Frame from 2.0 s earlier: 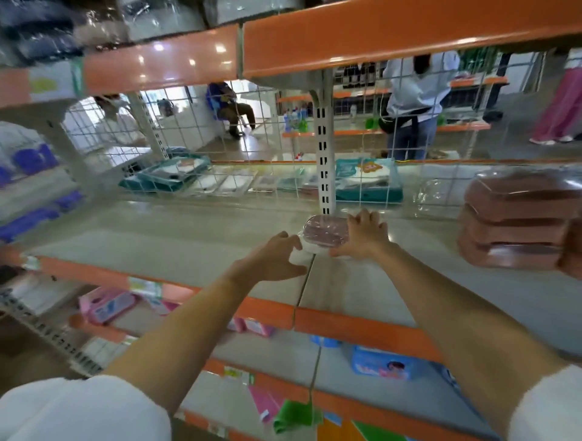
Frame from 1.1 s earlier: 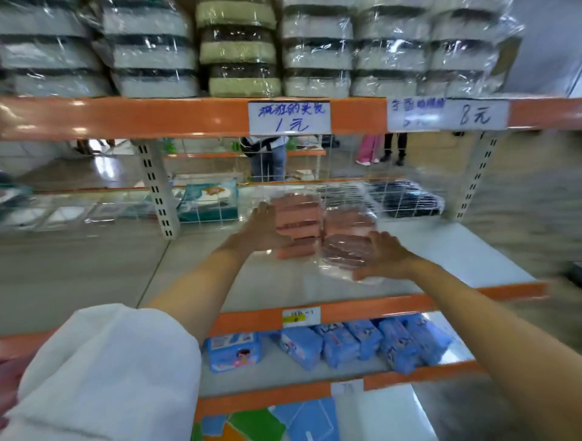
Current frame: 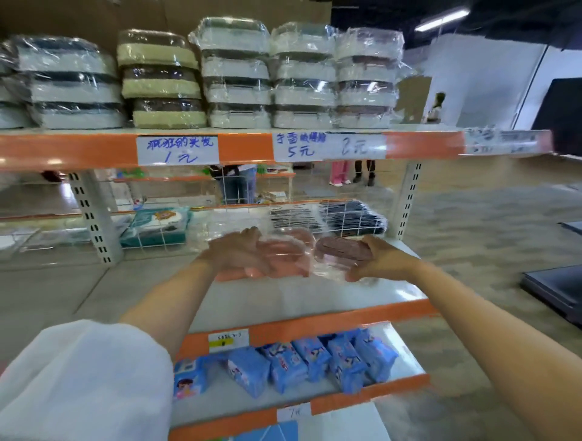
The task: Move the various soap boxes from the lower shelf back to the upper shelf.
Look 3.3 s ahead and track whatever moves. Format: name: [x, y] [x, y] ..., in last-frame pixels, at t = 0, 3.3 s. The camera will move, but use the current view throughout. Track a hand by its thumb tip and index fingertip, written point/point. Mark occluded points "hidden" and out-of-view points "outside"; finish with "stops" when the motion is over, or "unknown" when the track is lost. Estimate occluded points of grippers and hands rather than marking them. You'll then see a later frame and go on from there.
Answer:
white soap box with brown lid: [341, 256] [374, 20]
pink soap box: [277, 257] [462, 84]
left hand: [278, 274]/[262, 247] [454, 84]/[434, 85]
right hand: [342, 284]/[352, 251] [496, 94]/[463, 94]

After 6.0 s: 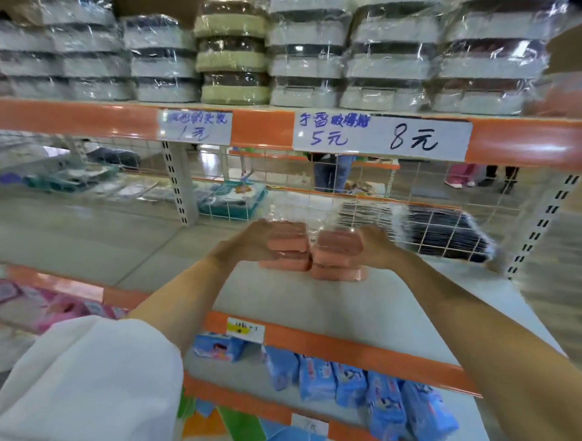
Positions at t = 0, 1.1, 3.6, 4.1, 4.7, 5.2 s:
pink soap box: [286, 237] [347, 282] hidden outside outside outside
pink soap box: [338, 247] [432, 297] outside stops
left hand: [273, 258]/[273, 245] [334, 293]/[341, 265] unknown
right hand: [342, 263]/[355, 243] [425, 316]/[453, 291] outside outside outside outside

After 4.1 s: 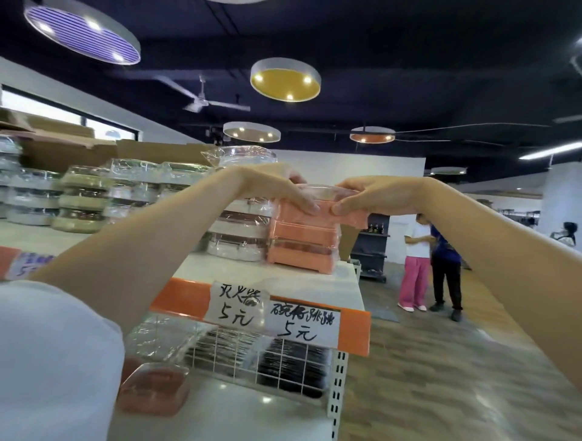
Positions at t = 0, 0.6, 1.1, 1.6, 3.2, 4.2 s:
pink soap box: [320, 206] [308, 206] [309, 206] [304, 206] stops
pink soap box: [128, 368] [128, 368] [128, 368] [128, 368] [105, 375] outside
pink soap box: [154, 389] [154, 389] [154, 389] [154, 389] [150, 390] outside
left hand: [294, 198]/[299, 193] [253, 227]/[256, 218] [260, 231]/[261, 221] [161, 263]/[170, 249] [93, 385]/[110, 345] outside
right hand: [335, 215]/[329, 204] [302, 215]/[316, 215] [312, 210]/[335, 184] [216, 236]/[235, 220] [129, 408]/[164, 363] outside

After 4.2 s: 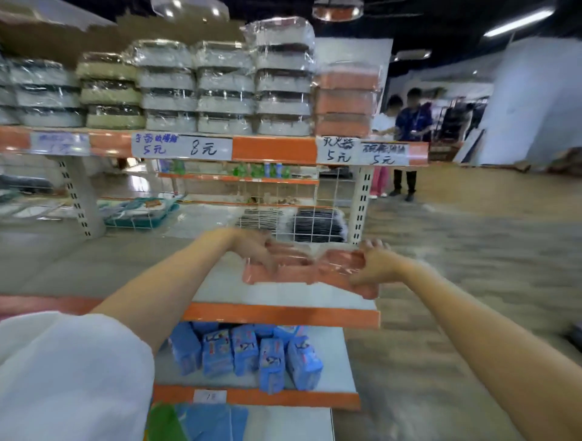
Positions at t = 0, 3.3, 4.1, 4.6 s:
pink soap box: [280, 266] [374, 22] [352, 23] [346, 22]
pink soap box: [347, 272] [351, 53] stops
left hand: [278, 272]/[277, 251] [369, 34]/[344, 30] [303, 77]/[292, 71] [308, 82]/[297, 81]
right hand: [347, 280]/[360, 246] [381, 22]/[374, 41] [352, 19]/[354, 36] [346, 11]/[352, 30]

